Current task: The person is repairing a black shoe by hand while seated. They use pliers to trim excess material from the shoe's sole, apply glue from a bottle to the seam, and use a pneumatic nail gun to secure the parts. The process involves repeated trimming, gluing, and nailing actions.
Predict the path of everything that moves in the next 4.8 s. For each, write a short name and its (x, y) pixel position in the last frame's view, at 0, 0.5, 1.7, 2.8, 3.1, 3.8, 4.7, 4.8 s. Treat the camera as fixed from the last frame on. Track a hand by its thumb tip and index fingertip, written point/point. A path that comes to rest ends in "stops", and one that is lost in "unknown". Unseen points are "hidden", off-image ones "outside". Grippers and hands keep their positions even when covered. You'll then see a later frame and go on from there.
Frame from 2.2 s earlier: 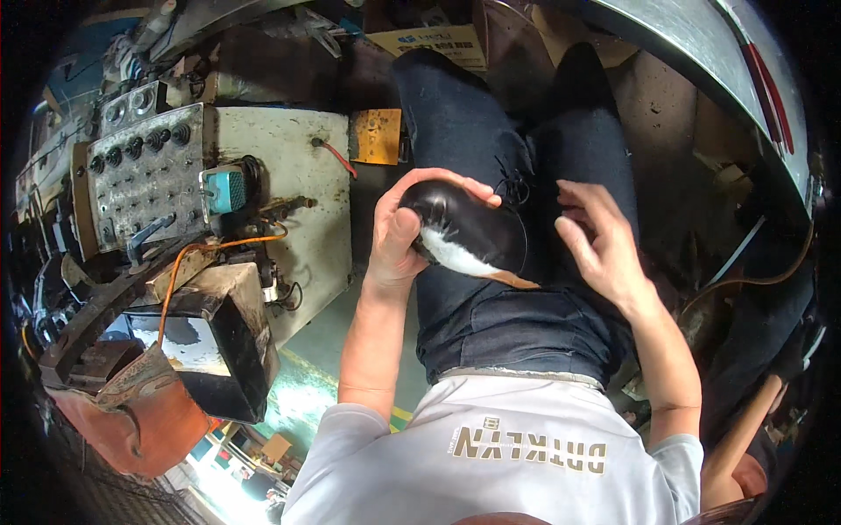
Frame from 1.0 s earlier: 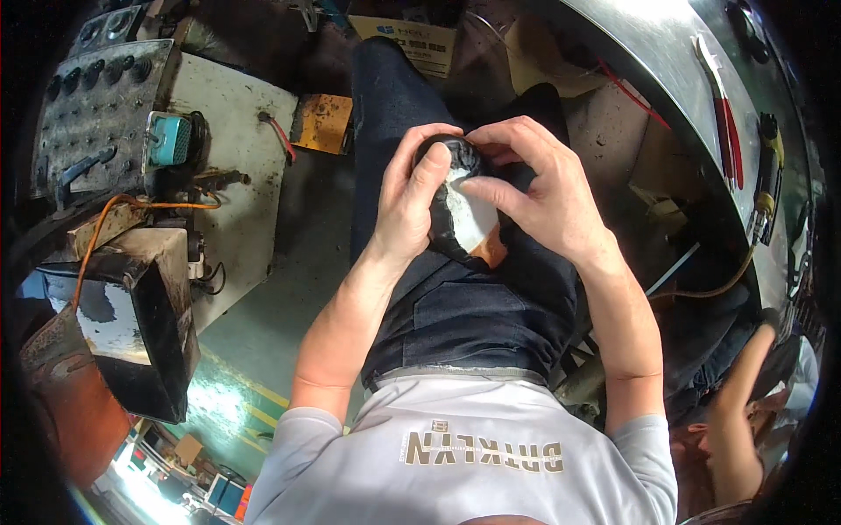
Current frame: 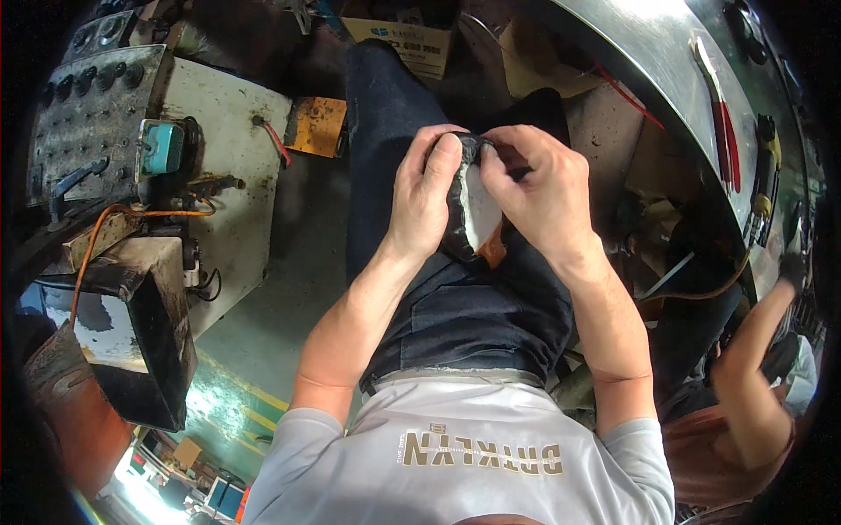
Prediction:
black leather shoe with white and tan underside: (474, 201) (466, 204) hidden (348, 236) (386, 235) (385, 3) outside outside
cream plastic glue bottle: hidden hidden hidden hidden hidden (769, 69) (716, 7) (717, 7)
left hand: (439, 137)/(467, 139) (437, 153)/(446, 132) unknown
right hand: (486, 157)/(489, 135) (464, 204)/(480, 149) unknown

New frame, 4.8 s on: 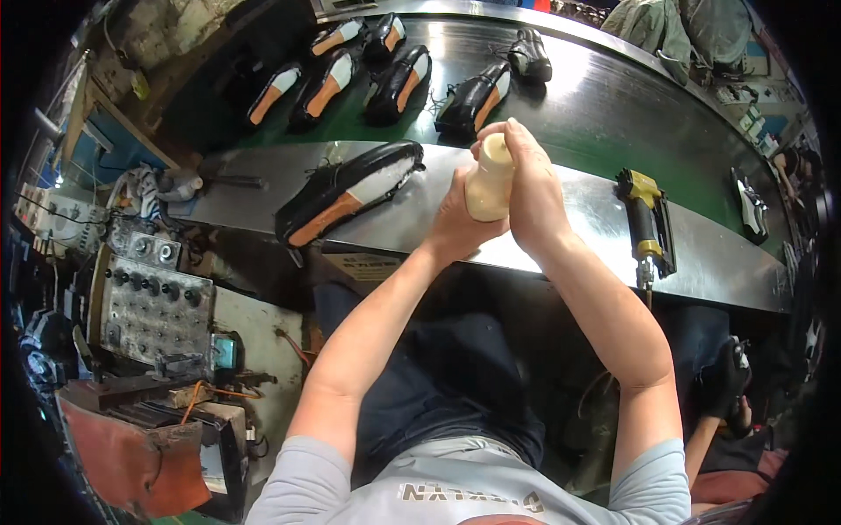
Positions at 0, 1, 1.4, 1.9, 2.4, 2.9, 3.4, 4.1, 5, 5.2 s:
cream plastic glue bottle: (489, 181) (455, 317) (470, 373) (487, 393) (492, 397) (493, 400) (493, 393) (492, 392) (482, 402) (467, 404)
left hand: (514, 221)/(488, 172) (465, 355)/(441, 310) (469, 400)/(452, 365) (476, 418)/(465, 386) (478, 418)/(467, 390) (472, 417)/(467, 395) (475, 415)/(464, 393) (474, 415)/(463, 392) (473, 418)/(464, 390) (473, 418)/(461, 385)
right hand: (508, 126)/(482, 139) (500, 303)/(490, 284) (506, 361)/(503, 350) (523, 378)/(522, 370) (531, 383)/(530, 375) (530, 390)/(530, 382) (536, 383)/(534, 374) (528, 382)/(528, 375) (573, 401)/(574, 401) (615, 368)/(609, 370)

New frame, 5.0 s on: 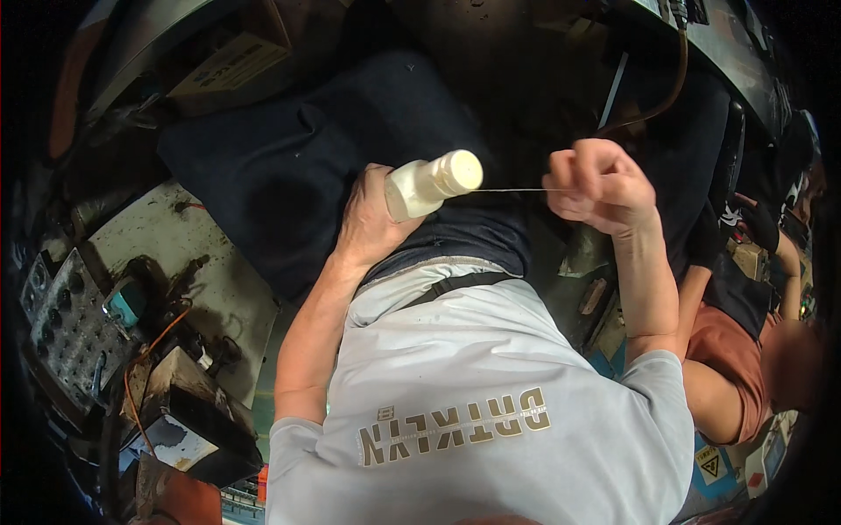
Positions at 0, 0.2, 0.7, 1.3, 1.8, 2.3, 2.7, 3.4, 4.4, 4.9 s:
black leather shoe with white and tan underside: (79, 72) (79, 72) (79, 72) (79, 72) (161, 119) (331, 174) (314, 193) (318, 190) (333, 173) (312, 202)
cream plastic glue bottle: (428, 185) (407, 197) (405, 164) (494, 99) (585, 97) (499, 126) (517, 8) (480, 59) (424, 84) (393, 87)
left hand: (424, 211)/(397, 175) (423, 213)/(388, 173) (458, 208)/(413, 126) unknown
right hand: (592, 193)/(594, 194) (644, 137)/(636, 138) (465, 217)/(478, 89) (497, 197)/(462, 75) (552, 171)/(538, 53) (469, 193)/(474, 78) (479, 94)/outside (435, 147)/(455, 29) (420, 156)/(419, 56) (420, 152)/(385, 51)

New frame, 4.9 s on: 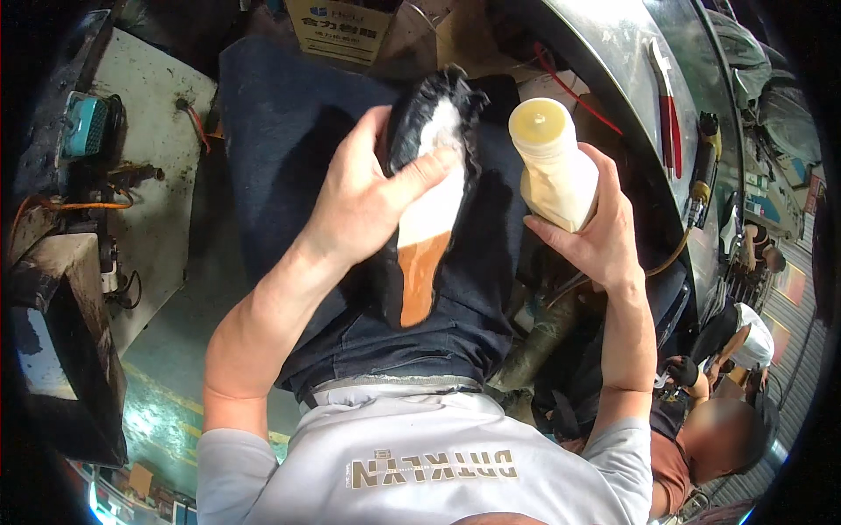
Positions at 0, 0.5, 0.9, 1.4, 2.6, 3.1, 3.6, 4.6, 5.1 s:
black leather shoe with white and tan underside: (428, 197) (433, 223) (441, 226) (441, 228) (438, 223) (435, 218) (433, 217) (417, 208) (421, 209)
cream plastic glue bottle: (555, 167) (537, 158) (541, 160) (538, 165) (530, 174) (527, 176) (527, 173) (678, 5) hidden
left hand: (454, 153)/(432, 127) (463, 186)/(434, 147) (470, 188)/(442, 152) (471, 186)/(446, 147) (463, 180)/(443, 149) (458, 179)/(428, 146) (456, 175)/(432, 148) (429, 176)/(408, 137) (437, 174)/(422, 122)
right hand: (531, 222)/(571, 143) (540, 210)/(567, 136) (557, 205)/(581, 135) (534, 222)/(566, 148) (515, 230)/(550, 160) (539, 223)/(565, 156) (536, 222)/(564, 153) outside (438, 200)/(451, 149)

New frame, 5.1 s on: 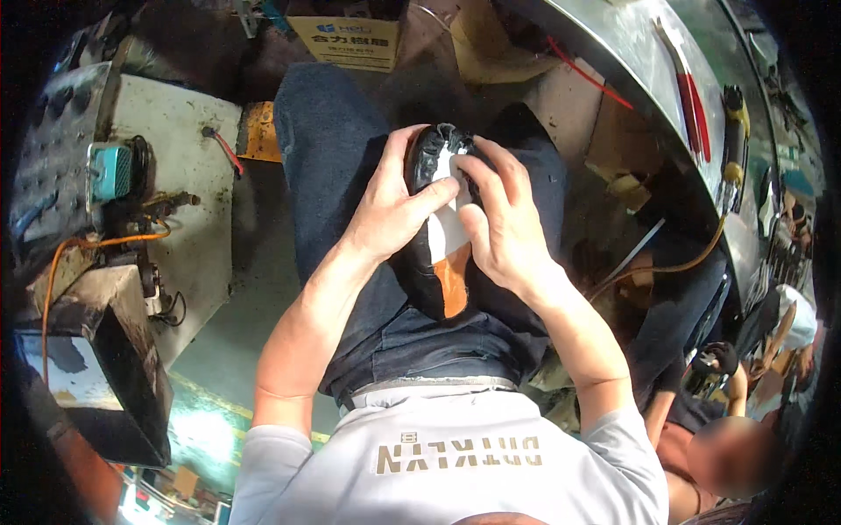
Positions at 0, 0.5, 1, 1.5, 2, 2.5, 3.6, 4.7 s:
black leather shoe with white and tan underside: (442, 220) (458, 220) (449, 222) (441, 225) (443, 215) (450, 216) (439, 235) (469, 202)
red-handled pliers: (686, 89) (686, 89) (686, 89) (686, 89) (686, 89) (686, 89) (686, 89) (524, 226)
left hand: (454, 185)/(435, 133) (474, 204)/(447, 144) (461, 203)/(427, 144) (456, 210)/(423, 150) (460, 223)/(434, 150) (473, 229)/(446, 149) (435, 218)/(411, 146) (482, 184)/(490, 114)
right hand: (458, 210)/(463, 159) (461, 217)/(492, 160) (473, 273)/(481, 225) (433, 278)/(475, 219) (436, 239)/(466, 174) (455, 227)/(467, 177) (585, 211)/(611, 181) (515, 251)/(501, 244)

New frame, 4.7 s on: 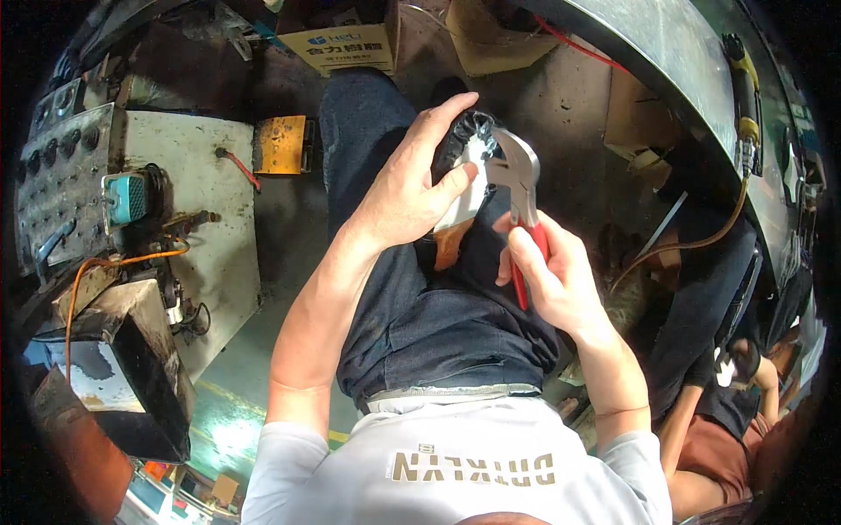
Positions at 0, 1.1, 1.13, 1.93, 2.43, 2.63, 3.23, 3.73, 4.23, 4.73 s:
black leather shoe with white and tan underside: (460, 190) (465, 186) (464, 188) (466, 195) (460, 202) (465, 200) (493, 205) (499, 202) (507, 197) (511, 196)
red-handled pliers: (523, 210) (506, 198) (505, 201) (507, 211) (535, 224) (736, 174) (727, 113) stops
yellow and black pneumatic nail gun: (745, 94) (745, 94) (745, 94) (745, 94) (745, 94) (745, 94) (746, 99) (716, 260) (611, 267) (604, 276)
left hand: (471, 170)/(470, 97) (470, 174)/(479, 119) (467, 175)/(476, 120) (478, 124)/(483, 128) (475, 133)/(477, 130) (483, 142)/(478, 123) (521, 184)/(508, 142) (521, 198)/(516, 156) (520, 204)/(521, 154) (527, 209)/(522, 151)
right hand: (512, 237)/(500, 232) (494, 225)/(500, 209) (494, 233)/(501, 216) (491, 244)/(491, 232) (529, 258)/(531, 236) (700, 175)/(689, 175) (739, 90)/(755, 84) (684, 305)/(688, 254) (581, 307)/(574, 294) (565, 321)/(567, 274)

